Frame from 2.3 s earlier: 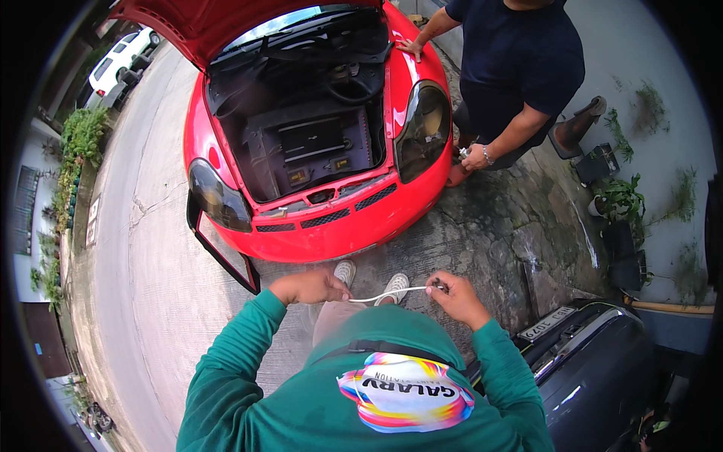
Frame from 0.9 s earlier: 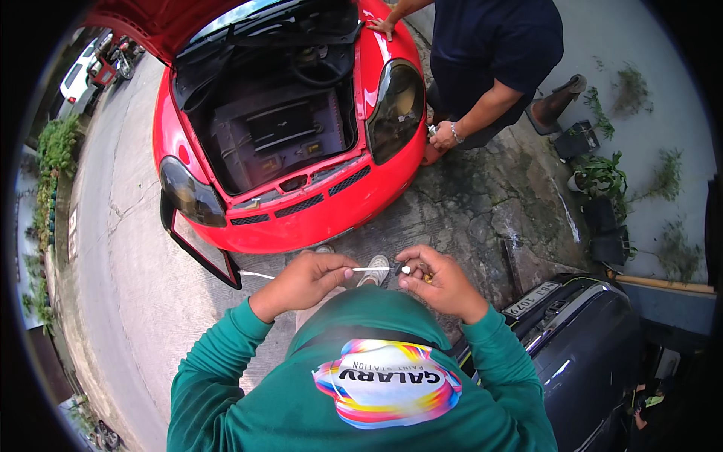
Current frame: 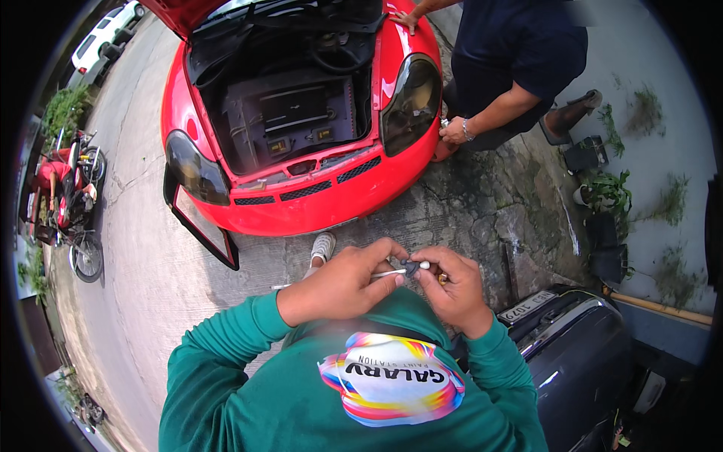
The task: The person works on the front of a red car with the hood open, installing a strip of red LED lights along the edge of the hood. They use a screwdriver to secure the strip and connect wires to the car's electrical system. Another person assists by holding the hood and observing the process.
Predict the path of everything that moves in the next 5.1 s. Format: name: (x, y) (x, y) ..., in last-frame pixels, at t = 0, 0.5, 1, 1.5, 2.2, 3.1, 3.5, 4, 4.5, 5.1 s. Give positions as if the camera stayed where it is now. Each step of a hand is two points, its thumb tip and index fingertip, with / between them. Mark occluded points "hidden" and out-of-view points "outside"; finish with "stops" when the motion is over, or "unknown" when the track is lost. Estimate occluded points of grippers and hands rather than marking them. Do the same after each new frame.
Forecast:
white bent rod with black grommet: (382, 275) (313, 279) (404, 288) (386, 301) (348, 286) (378, 286) (373, 287) (378, 272) (374, 274) (362, 268)
small screwdriver with yellow handle: (443, 276) (451, 276) (441, 286) (436, 295) (439, 272) (438, 279) (410, 289) (397, 274) (398, 269) (389, 271)
left hand: (397, 279)/(404, 258) (398, 286)/(409, 263) (396, 288)/(397, 277) (379, 307)/(374, 306) (346, 297)/(356, 286) (366, 294)/(362, 296) (360, 288)/(349, 290) (367, 275)/(361, 278) (362, 282)/(361, 284) (362, 273)/(359, 273)
right hand: (418, 273)/(416, 256) (419, 279)/(419, 273) (413, 287)/(416, 285) (408, 300)/(413, 298) (414, 280)/(410, 277) (413, 283)/(407, 275) (407, 293)/(401, 284) (405, 277)/(406, 271) (392, 274)/(398, 270) (379, 276)/(382, 269)

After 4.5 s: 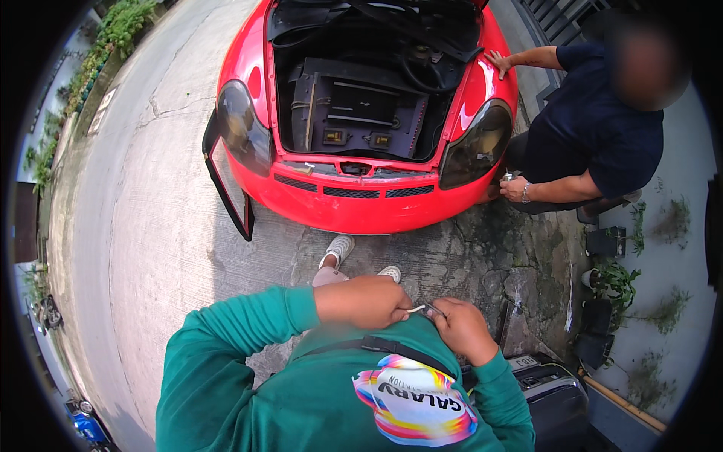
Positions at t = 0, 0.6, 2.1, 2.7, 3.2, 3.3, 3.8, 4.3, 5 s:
white bent rod with black grommet: (415, 310) (406, 301) (392, 253) (403, 185) (400, 180) (400, 181) (389, 182) (392, 178) (395, 176)
small screwdriver with yellow handle: (436, 311) (428, 311) (413, 277) (427, 201) (421, 194) (420, 194) (412, 195) stops
left hand: (405, 316)/(401, 316) (406, 307)/(401, 304) (363, 236)/(366, 233) (339, 277)/(330, 259) (366, 291)/(345, 272) (368, 292)/(347, 273) stops
right hand: (430, 314)/(435, 311) (419, 313)/(421, 306) (417, 281)/(416, 278) (428, 206)/(429, 205) (421, 197)/(421, 196) (420, 197)/(421, 196) (412, 197)/(412, 196) (412, 195)/(413, 195) (415, 193)/(414, 191)

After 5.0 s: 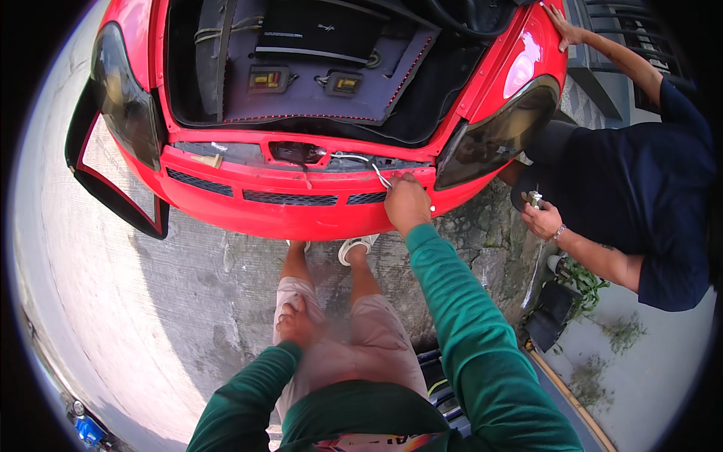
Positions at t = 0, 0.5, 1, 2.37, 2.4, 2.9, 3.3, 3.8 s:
white bent rod with black grommet: (364, 158) (354, 153) (365, 159) (330, 212) (330, 216) (381, 222) (423, 148) (389, 103)
small screwdriver with yellow handle: (387, 184) (386, 167) (396, 181) (368, 205) (368, 203) (374, 179) (379, 159) (372, 158)
left hand: (326, 326)/(295, 295) (327, 327)/(297, 297) (325, 325)/(296, 295) (228, 115)/(228, 103) (227, 116)/(227, 103) (224, 116)/(222, 109) (227, 115)/(227, 106) (232, 108)/(229, 106)
right hand: (395, 192)/(393, 186) (387, 173)/(390, 172) (397, 188)/(401, 188) (382, 210)/(371, 201) (382, 208)/(369, 199) (377, 201)/(368, 181) (379, 151)/(382, 151) (373, 150)/(373, 149)

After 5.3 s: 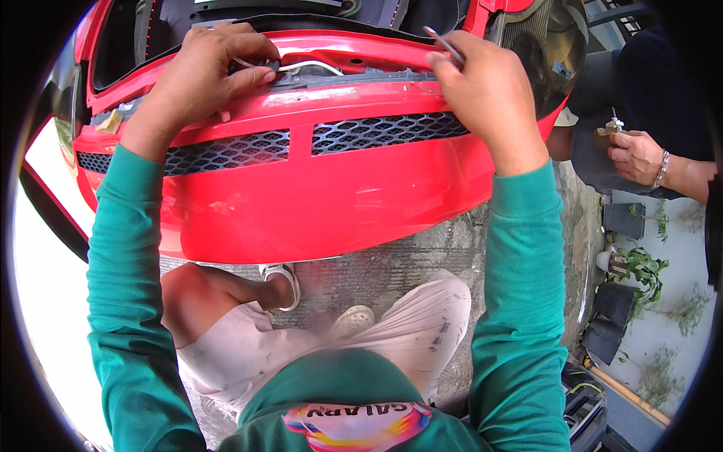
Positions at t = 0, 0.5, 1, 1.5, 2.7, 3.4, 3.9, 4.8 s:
white bent rod with black grommet: (305, 64) (307, 63) (335, 57) (303, 58) (316, 62) (318, 60) stops
small screwdriver with yellow handle: (450, 49) (461, 65) (460, 66) (460, 70) (461, 78) (450, 173) (440, 178) (418, 178)
left hand: (266, 67)/(266, 55) (295, 37)/(268, 32) (335, 51)/(315, 41) (265, 61)/(268, 56) (281, 60)/(272, 57) (283, 58)/(277, 60) stops
right hand: (442, 57)/(448, 53) (468, 77)/(471, 69) (471, 79)/(471, 72) (466, 78)/(468, 70) (467, 86)/(470, 77) (448, 182)/(440, 138) (441, 188)/(441, 139) (433, 194)/(430, 142)

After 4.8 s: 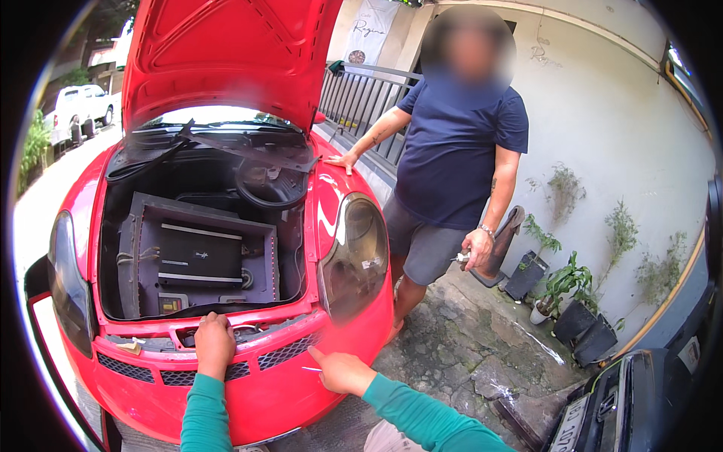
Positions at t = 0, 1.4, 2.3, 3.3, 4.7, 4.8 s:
small screwdriver with yellow handle: (314, 370) (369, 433) (404, 441) stops
right hand: (324, 373)/(311, 350) (370, 439)/(364, 435) (393, 446)/(387, 443) stops

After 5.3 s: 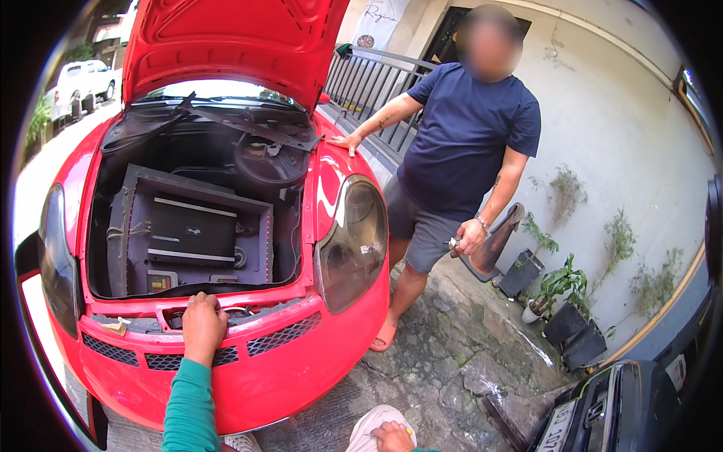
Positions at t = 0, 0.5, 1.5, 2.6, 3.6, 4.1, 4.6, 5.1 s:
white bent rod with black grommet: (236, 308) (236, 308) (236, 308) (237, 309) (191, 250) (255, 303) (326, 367) (348, 402)
small screwdriver with yellow handle: (390, 433) (390, 432) (391, 433) (390, 433) (391, 434) (379, 372) (430, 366) (444, 373)
left hand: (218, 311)/(214, 310) (217, 310)/(213, 309) (218, 309)/(214, 309) (218, 310)/(214, 310) (139, 269)/(133, 275) (183, 301)/(177, 306) (251, 365)/(245, 366) (278, 420)/(278, 416)
right hand: (380, 440)/(374, 435) (380, 439)/(374, 435) (381, 440)/(375, 435) (380, 441)/(374, 435) (381, 437)/(377, 434) (361, 368)/(361, 351) (398, 361)/(394, 350) (413, 375)/(409, 365)

